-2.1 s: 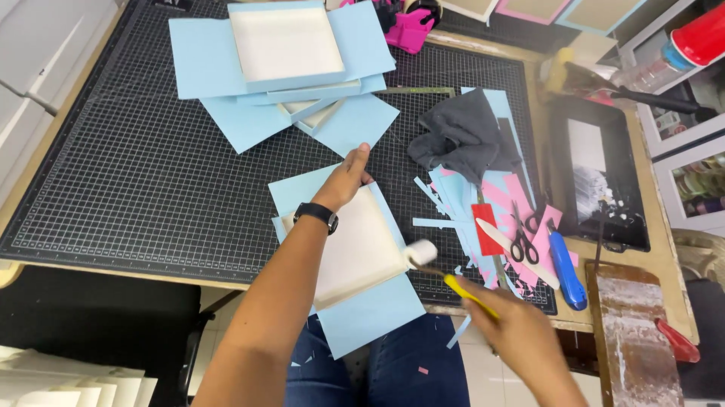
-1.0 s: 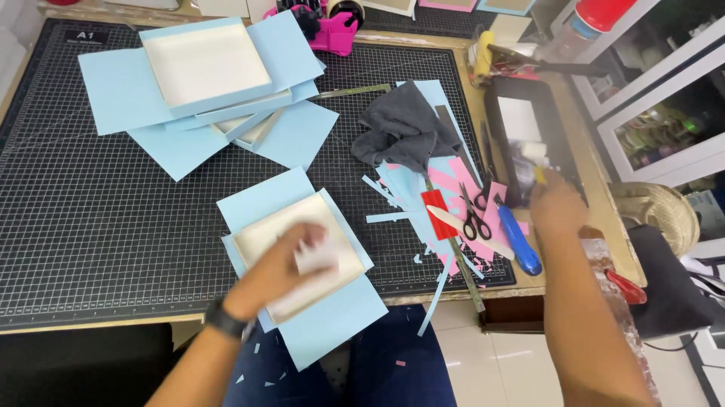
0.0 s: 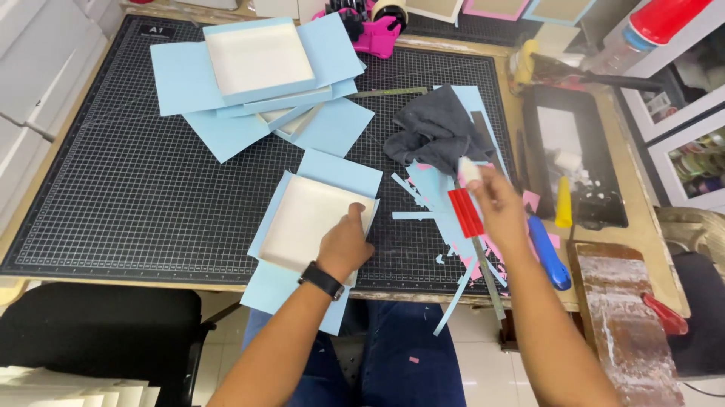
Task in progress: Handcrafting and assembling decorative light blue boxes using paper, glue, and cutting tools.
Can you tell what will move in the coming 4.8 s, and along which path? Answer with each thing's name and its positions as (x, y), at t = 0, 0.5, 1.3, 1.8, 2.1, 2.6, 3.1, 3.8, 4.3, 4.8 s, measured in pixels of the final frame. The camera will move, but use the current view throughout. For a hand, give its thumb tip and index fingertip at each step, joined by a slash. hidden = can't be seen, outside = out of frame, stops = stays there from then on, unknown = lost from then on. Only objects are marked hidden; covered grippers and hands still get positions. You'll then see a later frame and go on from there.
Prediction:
light blue paper-covered box with flaps: (317, 232) (316, 230) (316, 228) (319, 230) (317, 228) (317, 228) (317, 228) (318, 225) (330, 213) (325, 214)
white bone folder: (476, 183) (421, 217) (394, 291) (489, 258) (480, 262) stops
dark grey cloth: (437, 130) (437, 130) (437, 130) (437, 130) (436, 128) (455, 117) (436, 133) (424, 136) stops
left hand: (368, 249)/(360, 212) (366, 247)/(354, 220) (372, 246)/(359, 214) (331, 284)/(336, 218) (381, 190)/(377, 161) (483, 138)/(473, 130) (483, 161)/(471, 148) (373, 254)/(354, 202) (345, 260)/(348, 259) (348, 267)/(346, 262)
right hand: (469, 182)/(472, 173) (398, 209)/(383, 196) (378, 292)/(374, 293) (464, 239)/(466, 220) (456, 148)/(474, 152) (503, 143)/(486, 133) (485, 147)/(478, 153) (438, 118)/(457, 117) (370, 223)/(373, 205) (357, 263)/(352, 259)

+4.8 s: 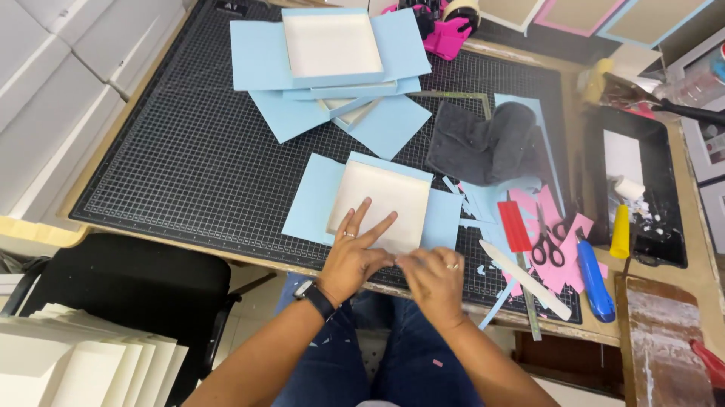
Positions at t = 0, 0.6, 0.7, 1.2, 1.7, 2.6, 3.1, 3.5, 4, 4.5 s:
light blue paper-covered box with flaps: (377, 208) (379, 210) (382, 207) (382, 209) (382, 207) (384, 209) (362, 218) (348, 240) stops
white bone folder: (526, 279) (526, 279) (526, 279) (526, 279) (526, 279) (526, 279) (526, 279) (525, 264) (433, 225) (426, 229)
left hand: (397, 264)/(394, 258) (395, 265)/(391, 258) (391, 263)/(384, 260) (363, 257)/(361, 249) (342, 248)/(340, 241) (338, 253)/(330, 239) (343, 282)/(329, 268) (399, 299)/(388, 282) (386, 273)/(378, 246) (388, 273)/(379, 248)
right hand: (406, 261)/(401, 256) (403, 262)/(399, 263) (402, 262)/(400, 261) (383, 260)/(382, 258) (364, 253)/(364, 250) (406, 268)/(415, 263) (455, 256)/(465, 232) (523, 272)/(533, 271) (432, 223)/(424, 219) (410, 222)/(407, 212)

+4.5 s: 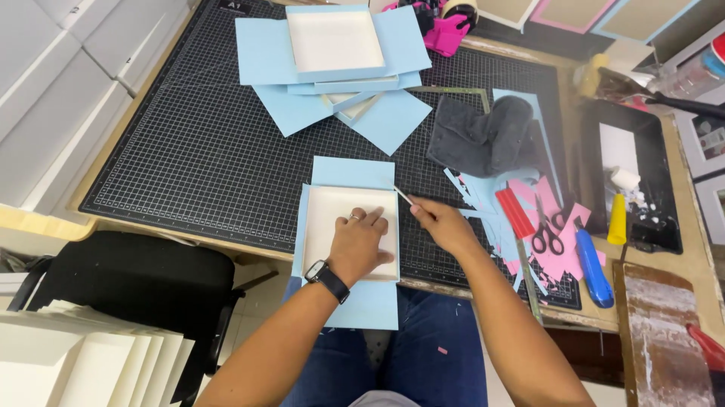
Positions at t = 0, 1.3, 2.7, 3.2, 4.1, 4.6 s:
light blue paper-covered box with flaps: (350, 233) (349, 234) (348, 216) (371, 208) (388, 204) (385, 204)
white bone folder: (428, 215) (413, 224) (461, 263) (422, 266) (427, 250) (422, 265)
left hand: (392, 259)/(382, 235) (385, 254)/(381, 235) (309, 221)/(293, 198) (368, 191)/(371, 166) (402, 206)/(411, 179) (400, 204)/(413, 178)
right hand: (412, 208)/(408, 199) (410, 222)/(409, 211) (458, 274)/(461, 247) (409, 268)/(399, 249) (413, 240)/(412, 220) (400, 260)/(398, 237)

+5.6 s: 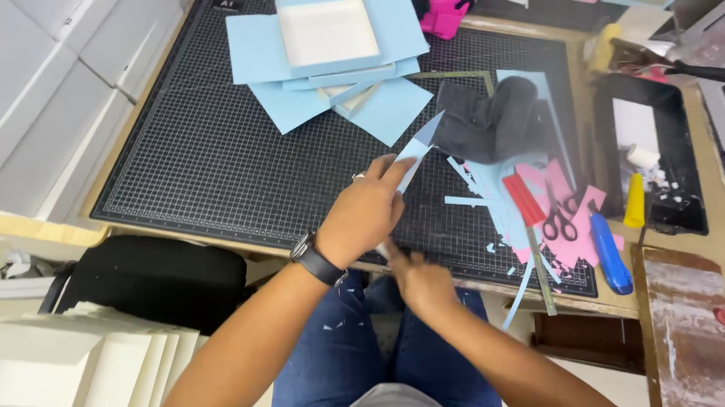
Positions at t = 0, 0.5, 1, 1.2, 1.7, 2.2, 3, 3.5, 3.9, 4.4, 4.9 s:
light blue paper-covered box with flaps: (385, 192) (388, 188) (386, 185) (386, 186) (386, 186) (388, 188) (386, 189) (384, 191) (385, 192) (369, 202) (355, 215)
white bone folder: (415, 274) (436, 227) (403, 282) (419, 267) (435, 239) (401, 282) (398, 274) (435, 229) (443, 228) (417, 254) (465, 283)
left hand: (395, 197)/(411, 162) (397, 197)/(412, 163) (394, 193)/(411, 158) (396, 196)/(411, 160) (393, 195)/(410, 161) (396, 197)/(413, 161) (394, 195)/(411, 160) (392, 195)/(407, 161) (395, 198)/(410, 164) (360, 175)/(375, 146) (365, 233)/(344, 200)
right hand: (392, 267)/(388, 244) (421, 220)/(418, 206) (385, 279)/(383, 260) (403, 263)/(408, 258) (415, 232)/(413, 214) (384, 271)/(377, 269) (384, 267)/(377, 272) (425, 218)/(418, 225) (422, 221)/(419, 203) (400, 250)/(395, 244) (462, 271)/(461, 260)

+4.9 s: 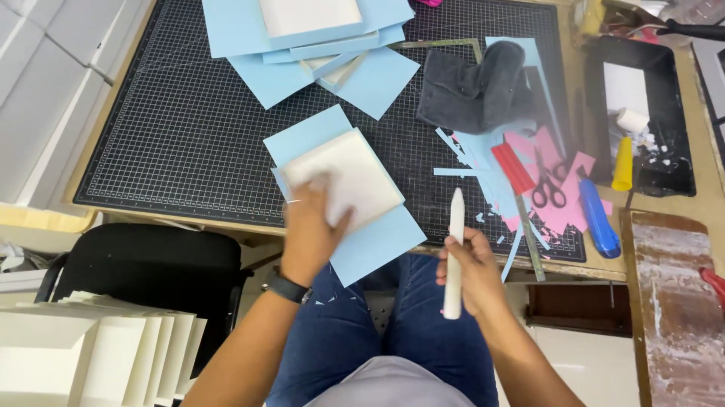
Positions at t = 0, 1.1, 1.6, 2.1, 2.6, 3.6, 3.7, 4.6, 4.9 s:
light blue paper-covered box with flaps: (341, 188) (345, 203) (344, 202) (349, 194) (347, 195) (356, 208) (356, 209) (369, 207) (370, 208)
white bone folder: (454, 253) (405, 228) (403, 231) (468, 215) (442, 223) (432, 157) (448, 159) (476, 214) (478, 197)
left hand: (352, 205)/(329, 173) (401, 197)/(404, 188) (401, 197)/(403, 188) (394, 221)/(404, 204) (395, 221)/(405, 205) (424, 210)/(392, 182) (416, 223)/(402, 193) (397, 231)/(398, 199) (397, 233)/(403, 205)
right hand: (451, 240)/(450, 230) (409, 212)/(413, 192) (407, 214)/(410, 194) (464, 211)/(466, 188) (434, 216)/(428, 198) (425, 150)/(426, 129) (436, 156)/(444, 136) (456, 205)/(452, 205) (453, 189)/(456, 198)

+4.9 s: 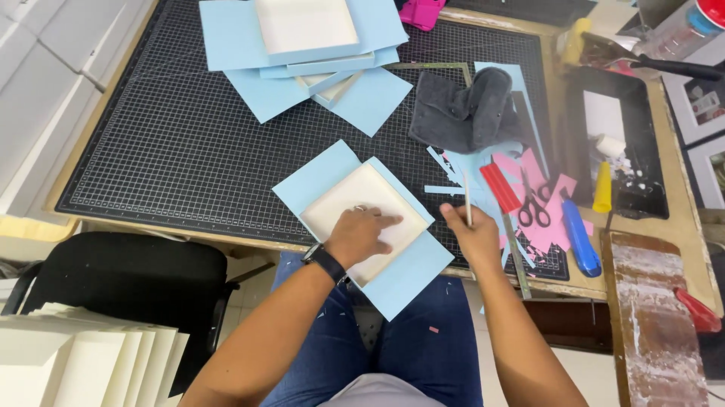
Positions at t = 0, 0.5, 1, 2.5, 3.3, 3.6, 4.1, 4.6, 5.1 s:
light blue paper-covered box with flaps: (364, 224) (366, 224) (377, 223) (379, 225) (376, 223) (377, 224) (377, 226) stops
glue roller with yellow handle: (605, 170) (605, 170) (611, 166) (470, 211) (426, 189) (429, 195) (448, 227) (457, 241) (480, 263)
white bone folder: (469, 215) (476, 230) (468, 196) stops
left hand: (391, 249)/(397, 222) (404, 228)/(403, 211) (399, 164)/(394, 145) (399, 153)/(409, 139) (388, 127)/(393, 124) (389, 128)/(394, 123) (389, 128)/(396, 122) (443, 189)/(453, 158) (431, 178)/(440, 148)
right hand: (446, 207)/(448, 216) (456, 225)/(462, 225) (602, 176)/(621, 165) (483, 238)/(479, 207) (436, 207)/(430, 183) (440, 221)/(434, 193) (464, 254)/(453, 224) (470, 267)/(465, 238) (497, 291)/(486, 260)

